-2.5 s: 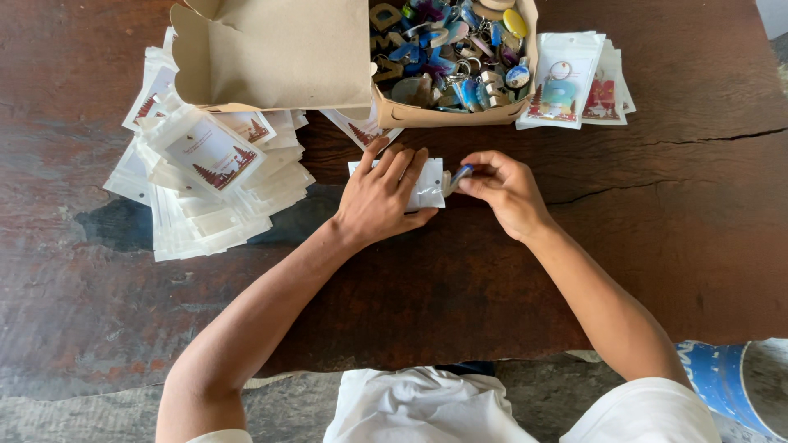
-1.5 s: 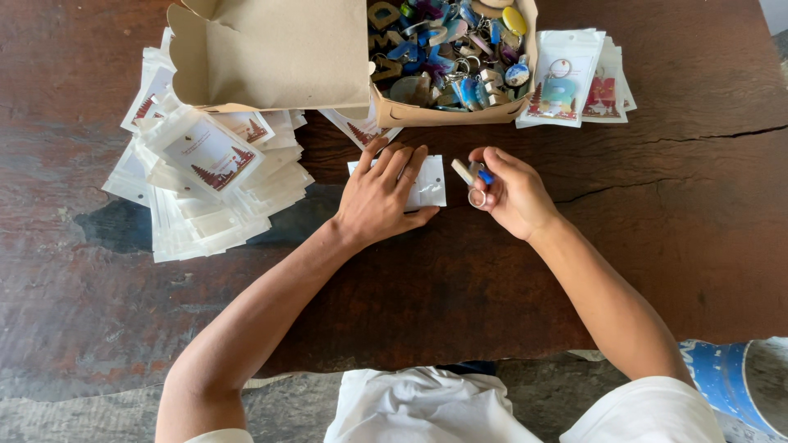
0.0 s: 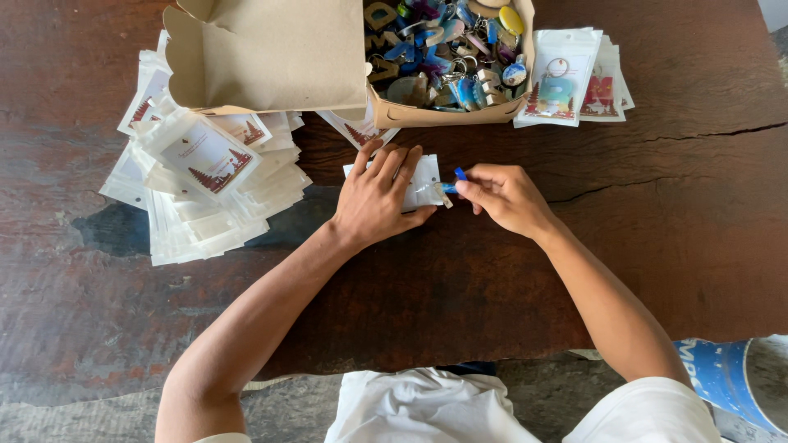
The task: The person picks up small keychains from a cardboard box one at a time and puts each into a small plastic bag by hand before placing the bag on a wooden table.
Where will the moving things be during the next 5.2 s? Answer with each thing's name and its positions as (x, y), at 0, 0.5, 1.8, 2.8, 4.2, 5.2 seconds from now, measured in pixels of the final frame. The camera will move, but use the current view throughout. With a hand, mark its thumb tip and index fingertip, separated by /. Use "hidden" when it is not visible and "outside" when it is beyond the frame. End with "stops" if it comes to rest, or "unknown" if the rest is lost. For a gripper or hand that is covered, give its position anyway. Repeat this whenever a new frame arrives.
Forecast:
blue letter Z keychain: (451, 187) (457, 176) (455, 190) (441, 190) (427, 169) (437, 184)
small printed plastic bag: (419, 182) (419, 182) (421, 187) (424, 197) (433, 170) (453, 184)
left hand: (431, 205)/(420, 149) (432, 206)/(419, 149) (435, 210)/(425, 151) (442, 213)/(437, 162) (419, 173)/(410, 165) (429, 183)/(429, 188)
right hand: (459, 185)/(456, 192) (469, 181)/(451, 169) (463, 194)/(448, 168) (448, 198)/(449, 189) (471, 171)/(467, 178) (463, 181)/(466, 186)

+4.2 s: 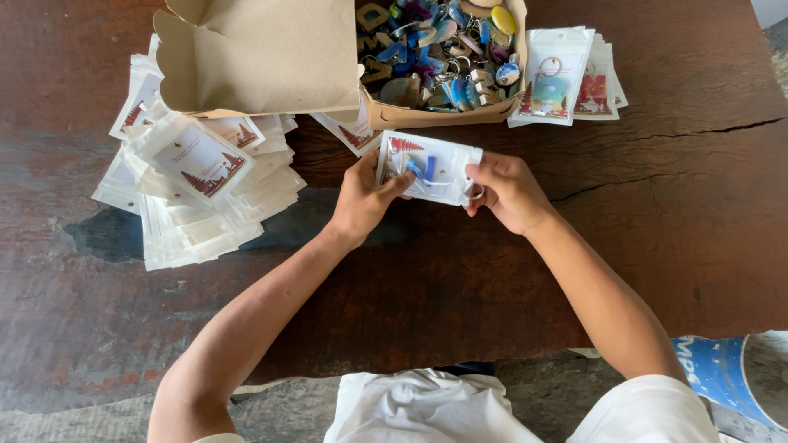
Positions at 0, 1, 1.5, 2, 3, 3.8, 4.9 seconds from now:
blue letter Z keychain: (421, 169) (431, 184) (461, 223) (439, 240) (557, 126) (591, 97) (591, 97)
small printed plastic bag: (427, 170) (447, 184) (461, 204) (438, 223) (561, 105) (595, 85) (595, 85)
left hand: (412, 173)/(403, 165) (422, 183)/(423, 188) (421, 176)/(427, 180) (421, 192)/(416, 198) (409, 169)/(424, 174) (422, 176)/(429, 181) (422, 183)/(429, 185)
right hand: (464, 170)/(461, 178) (457, 180)/(460, 185) (459, 177)/(464, 187) (438, 193)/(459, 215) (568, 105)/(591, 72) (626, 34)/(631, 21) (486, 6)/(492, 5)

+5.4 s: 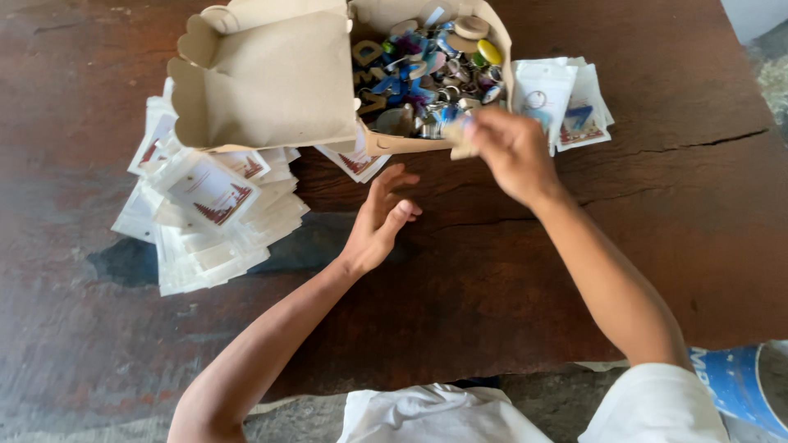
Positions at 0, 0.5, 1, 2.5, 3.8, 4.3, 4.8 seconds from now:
blue and wood letter keychain: (459, 135) (395, 191) hidden (434, 222) hidden hidden (430, 209)
small printed plastic bag: (353, 159) (353, 159) (331, 148) (405, 179) (416, 207) (414, 211) (399, 187)
left hand: (406, 204)/(402, 167) (395, 195)/(406, 190) (411, 216)/(417, 211) (430, 232)/(430, 219) (423, 236)/(426, 183) (430, 242)/(416, 180) (417, 214)/(393, 157)
right hand: (465, 131)/(456, 125) (395, 197)/(386, 180) (334, 186)/(340, 158) (428, 186)/(425, 176) (414, 211)/(419, 222) (418, 210)/(429, 225) (423, 225)/(420, 190)

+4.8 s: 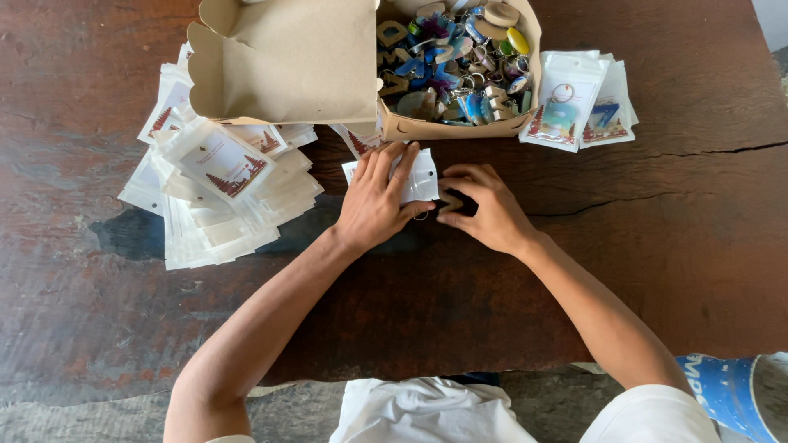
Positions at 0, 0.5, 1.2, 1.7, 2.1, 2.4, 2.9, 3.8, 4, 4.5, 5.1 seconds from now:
blue and wood letter keychain: (449, 202) (470, 189) (461, 181) (456, 196) (452, 199) (450, 202) (437, 212) (447, 192) (452, 191) (448, 205) (444, 196)
small printed plastic bag: (417, 177) (422, 180) (425, 188) (434, 202) (435, 202) (435, 200) (441, 210) (438, 185) (443, 186) (452, 206) (447, 196)
left hand: (436, 205)/(417, 144) (440, 210)/(420, 145) (442, 218)/(428, 154) (452, 236)/(445, 173) (452, 236)/(445, 172) (451, 233)/(443, 170) (457, 244)/(453, 184) (417, 192)/(417, 166) (437, 204)/(407, 131) (448, 233)/(447, 177) (448, 228)/(415, 143)
right hand: (441, 217)/(440, 181) (480, 161)/(468, 170) (464, 189)/(468, 169) (451, 206)/(454, 184) (456, 199)/(459, 185) (456, 200)/(455, 189) (442, 212)/(445, 186) (463, 200)/(471, 206) (464, 196)/(470, 200) (451, 206)/(462, 217) (450, 199)/(454, 206)

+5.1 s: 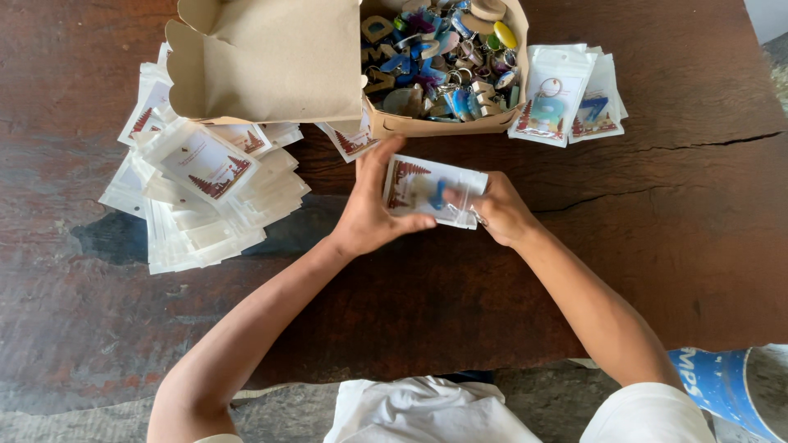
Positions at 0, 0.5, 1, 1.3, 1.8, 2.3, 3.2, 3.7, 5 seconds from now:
blue and wood letter keychain: (432, 192) (424, 200) (414, 178) (425, 167) (431, 230) (430, 231) (581, 132) (592, 107) hidden
small printed plastic bag: (435, 192) (435, 198) (422, 175) (429, 158) (430, 222) (429, 225) (579, 121) (600, 89) (611, 66)
plastic bag with teal keychain: (552, 96) (552, 96) (552, 96) (552, 96) (552, 96) (552, 96) (552, 96) (552, 96) (539, 119)
left hand: (436, 225)/(401, 138) (421, 214)/(420, 176) (414, 189)/(406, 166) (415, 186)/(411, 169) (425, 197)/(426, 202) (421, 193)/(418, 205) (419, 183)/(433, 187) (424, 182)/(435, 189) (424, 189)/(434, 194)
right hand: (438, 195)/(443, 202) (430, 206)/(442, 206) (472, 172)/(459, 176) (476, 162)/(466, 161) (445, 186)/(441, 188) (431, 193)/(437, 210) (590, 112)/(600, 97) (595, 84)/(614, 68) (536, 64)/(553, 54)

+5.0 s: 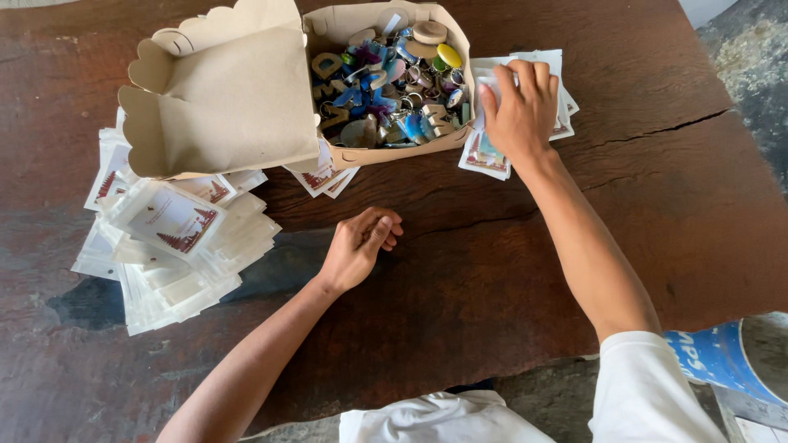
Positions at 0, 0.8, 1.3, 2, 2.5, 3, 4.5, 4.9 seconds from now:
white and wood keychain: hidden hidden hidden (429, 60) (392, 227) (411, 260) hidden hidden
small printed plastic bag: (316, 176) (316, 176) (316, 176) (316, 176) (316, 176) (300, 174) (412, 235) (393, 201)
plastic bag with teal keychain: (490, 138) (496, 92) (505, 131) stops
left hand: (388, 221)/(400, 223) (391, 220)/(401, 222) (392, 220)/(402, 224) (389, 221)/(401, 220) (389, 231)/(392, 223) (406, 262)/(397, 259) (383, 225)/(391, 235) (357, 205)/(358, 222)
right hand: (481, 86)/(495, 74) (475, 42)/(485, 40) (454, 28)/(453, 10) (432, 59)/(428, 50) (391, 222)/(378, 203) (312, 216)/(312, 179) (411, 210)/(410, 191) (386, 247)/(384, 214)

